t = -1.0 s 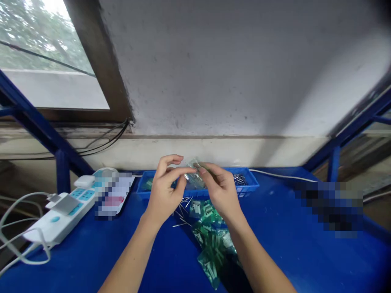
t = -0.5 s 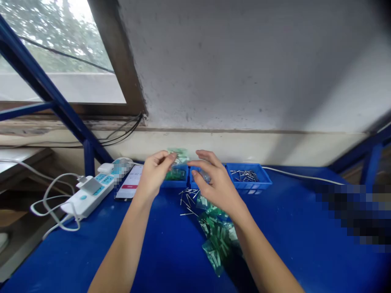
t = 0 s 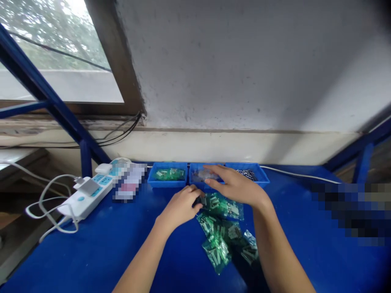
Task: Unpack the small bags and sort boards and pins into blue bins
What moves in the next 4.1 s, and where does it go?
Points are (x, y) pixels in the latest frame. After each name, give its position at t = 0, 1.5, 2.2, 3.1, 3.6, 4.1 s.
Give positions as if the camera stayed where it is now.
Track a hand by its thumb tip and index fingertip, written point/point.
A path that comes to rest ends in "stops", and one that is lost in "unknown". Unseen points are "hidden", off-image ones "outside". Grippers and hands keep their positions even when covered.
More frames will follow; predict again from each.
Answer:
thin metal pin: hidden hidden hidden (192, 206) (193, 201) (242, 177)
left hand: (199, 203)/(203, 196) (194, 189)/(199, 187) (192, 196)/(197, 196) (190, 199)/(188, 210) (189, 196)/(192, 202) (189, 209)/(189, 214)
right hand: (207, 182)/(200, 167) (209, 170)/(207, 172) (232, 177)/(228, 176) (196, 209)/(195, 209) (199, 206)/(198, 207) (239, 180)/(242, 177)

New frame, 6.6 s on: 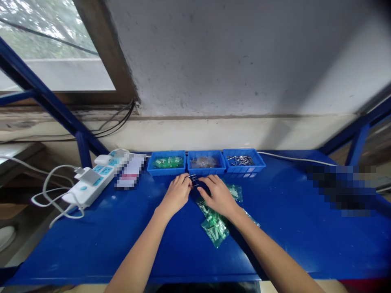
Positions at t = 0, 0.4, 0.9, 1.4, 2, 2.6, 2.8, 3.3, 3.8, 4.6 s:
thin metal pin: hidden hidden (198, 185) (211, 171) hidden hidden hidden hidden hidden hidden
left hand: (189, 185)/(191, 186) (192, 188)/(193, 190) (194, 185)/(195, 182) (190, 184)/(188, 188) (186, 183)/(189, 181) (192, 186)/(193, 185) (190, 183)/(191, 188) (171, 179)/(171, 181) (182, 195)/(183, 195) (195, 187)/(194, 185)
right hand: (200, 189)/(198, 181) (201, 189)/(199, 182) (204, 186)/(202, 188) (220, 175)/(218, 178) (205, 185)/(203, 178) (203, 186)/(201, 187) (199, 190)/(197, 187) (251, 162)/(270, 155) (216, 178)/(215, 170) (203, 186)/(202, 187)

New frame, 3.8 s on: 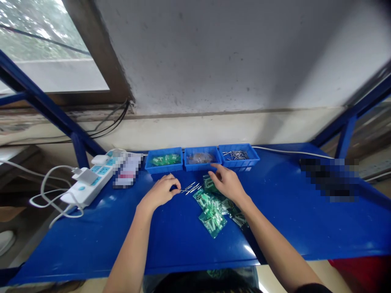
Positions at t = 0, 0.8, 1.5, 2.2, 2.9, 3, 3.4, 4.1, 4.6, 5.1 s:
left hand: (180, 190)/(181, 190) (191, 182)/(191, 180) (190, 179)/(190, 184) (185, 190)/(185, 192) (190, 191)/(193, 191) (190, 189)/(192, 191) (192, 182)/(195, 186) (191, 175)/(192, 175) (191, 178)/(192, 184) (190, 179)/(192, 181)
right hand: (211, 172)/(211, 165) (200, 180)/(199, 182) (197, 184)/(197, 185) (218, 167)/(220, 160) (198, 185)/(196, 178) (198, 185)/(196, 178) (198, 186)/(196, 186) (201, 181)/(201, 183) stops

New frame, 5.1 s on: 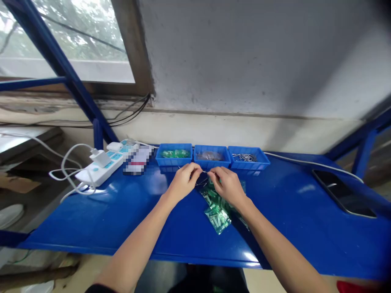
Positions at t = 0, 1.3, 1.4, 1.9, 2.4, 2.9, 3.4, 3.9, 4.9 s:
thin metal pin: hidden (193, 179) (193, 179) (193, 179) (193, 179) (191, 184) (195, 190) (199, 188) hidden
left hand: (199, 172)/(200, 175) (192, 185)/(190, 193) (192, 187)/(192, 191) (189, 186)/(191, 188) (189, 184)/(192, 186) (189, 184)/(190, 185) (189, 188)/(192, 184) (192, 189)/(191, 193) (179, 173)/(183, 171)
right hand: (209, 175)/(209, 176) (200, 190)/(200, 190) (201, 188)/(201, 191) (201, 188)/(200, 190) (204, 185)/(204, 185) (242, 162)/(243, 158) (200, 192)/(197, 190) (201, 192)/(201, 189) (247, 159)/(253, 156)

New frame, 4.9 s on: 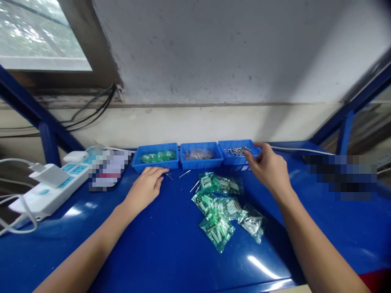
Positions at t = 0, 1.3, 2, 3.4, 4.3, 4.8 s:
thin metal pin: (169, 177) (188, 192) hidden hidden hidden hidden
small green plastic bag: (218, 230) (218, 230) (190, 195) (166, 139) hidden hidden
small green plastic bag: hidden hidden hidden hidden (199, 210) (185, 190)
left hand: (164, 178)/(170, 175) (183, 201)/(186, 205) (179, 200)/(181, 206) (189, 210)/(194, 200) (194, 208)/(197, 204) (182, 191)/(184, 197)
right hand: (243, 152)/(249, 147) (201, 191)/(200, 191) (198, 185)/(194, 188) (181, 145)/(176, 137) (219, 176)/(216, 167) (190, 210)/(175, 211)

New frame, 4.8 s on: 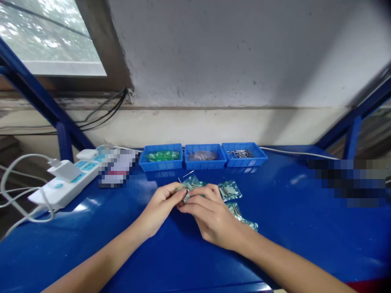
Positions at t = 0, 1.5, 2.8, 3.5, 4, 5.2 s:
small green plastic bag: (229, 190) (222, 181) (196, 186) (186, 179) hidden hidden
small green plastic bag: hidden (198, 207) (198, 207) (198, 207) (199, 204) (201, 191)
left hand: (186, 189)/(188, 195) (197, 194)/(200, 187) (189, 187)/(190, 184) (180, 170)/(181, 168) (204, 202)/(205, 194) (194, 201)/(201, 200)
right hand: (194, 207)/(179, 208) (229, 186)/(223, 172) (212, 193)/(198, 188) (209, 195)/(195, 178) (212, 181)/(220, 189) (210, 188)/(209, 184)

